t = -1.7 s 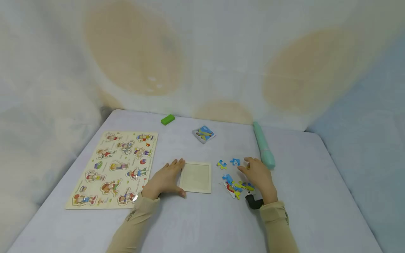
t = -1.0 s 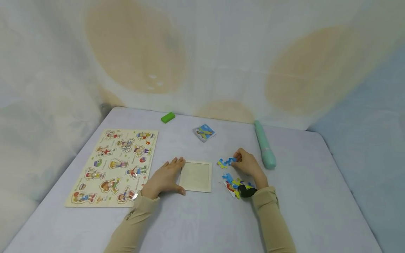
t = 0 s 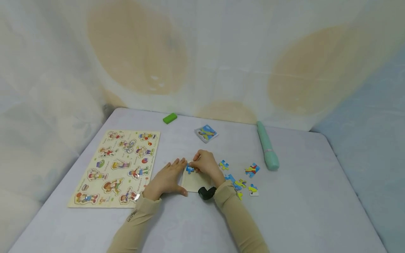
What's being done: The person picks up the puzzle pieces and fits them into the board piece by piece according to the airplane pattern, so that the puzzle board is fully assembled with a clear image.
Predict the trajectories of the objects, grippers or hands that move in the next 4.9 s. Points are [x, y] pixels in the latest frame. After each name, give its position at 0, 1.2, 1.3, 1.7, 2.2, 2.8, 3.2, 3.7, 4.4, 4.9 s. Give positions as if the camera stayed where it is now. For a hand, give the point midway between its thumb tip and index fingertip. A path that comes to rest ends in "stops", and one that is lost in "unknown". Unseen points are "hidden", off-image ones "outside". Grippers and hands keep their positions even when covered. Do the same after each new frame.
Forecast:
blue and yellow edge puzzle piece: [223, 165] [220, 165] [219, 165] [215, 161] [191, 174] stops
right hand: [193, 163] [221, 167] [220, 166] [216, 159] [192, 171] [192, 173] [193, 173] [212, 160] [253, 167] [256, 164]

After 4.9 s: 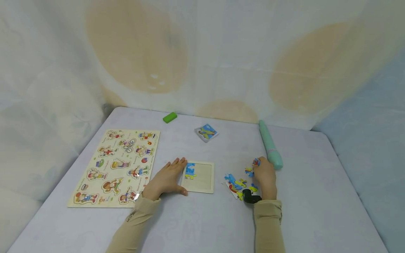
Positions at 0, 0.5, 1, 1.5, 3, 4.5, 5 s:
airplane tail corner puzzle piece: [256, 162] [237, 161] [206, 170] stops
blue puzzle piece with red and yellow stripe: [249, 171] [249, 171] [249, 171] [249, 171] [208, 176] stops
right hand: [257, 164] [238, 157] [206, 166] [217, 161] [208, 173] [230, 168] [228, 173]

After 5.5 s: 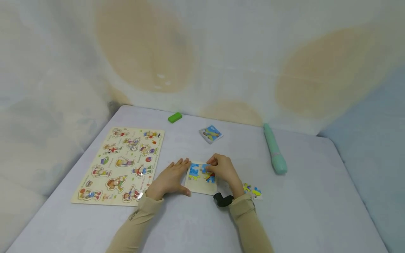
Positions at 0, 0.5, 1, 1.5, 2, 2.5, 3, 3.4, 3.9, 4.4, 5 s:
white and red corner puzzle piece: [235, 191] [235, 191] [235, 191] [235, 191] [235, 191] [235, 191] [235, 191] [235, 188] [232, 186] [228, 180] [194, 182]
right hand: [208, 166] [203, 168] [205, 167] [208, 167] [208, 167] [216, 167] [238, 176] [239, 188] [232, 186] [228, 184] [193, 179]

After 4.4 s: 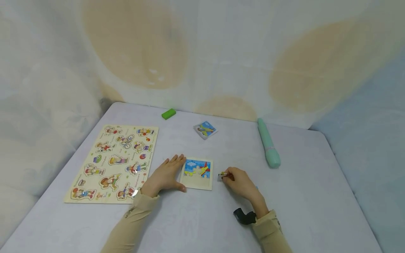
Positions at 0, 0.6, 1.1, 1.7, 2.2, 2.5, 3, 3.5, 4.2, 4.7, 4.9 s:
white and red corner puzzle piece: [223, 176] [189, 178] stops
yellow fuselage puzzle piece: [239, 183] [239, 183] [239, 183] [240, 185] [241, 186] [233, 185] [205, 176] [197, 174] stops
right hand: [223, 179] [188, 176] [187, 174] [226, 172] [240, 189] [234, 181] [208, 170] [199, 168] [199, 168] [214, 166] [214, 167]

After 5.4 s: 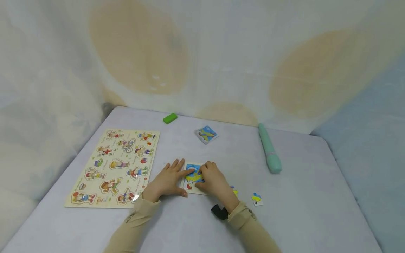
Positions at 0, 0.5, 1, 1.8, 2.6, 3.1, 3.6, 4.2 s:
yellow fuselage puzzle piece: [197, 177] [195, 176] [197, 178] [205, 172] [199, 178] stops
right hand: [199, 179] [199, 177] [198, 178] [205, 171] [199, 170] [198, 171] [206, 167] [233, 190]

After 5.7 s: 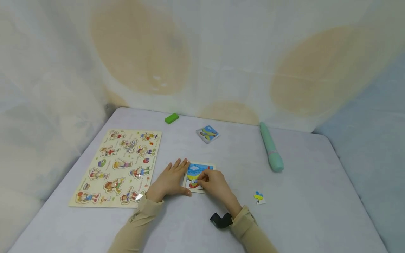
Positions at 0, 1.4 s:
right hand: [199, 182] [259, 193]

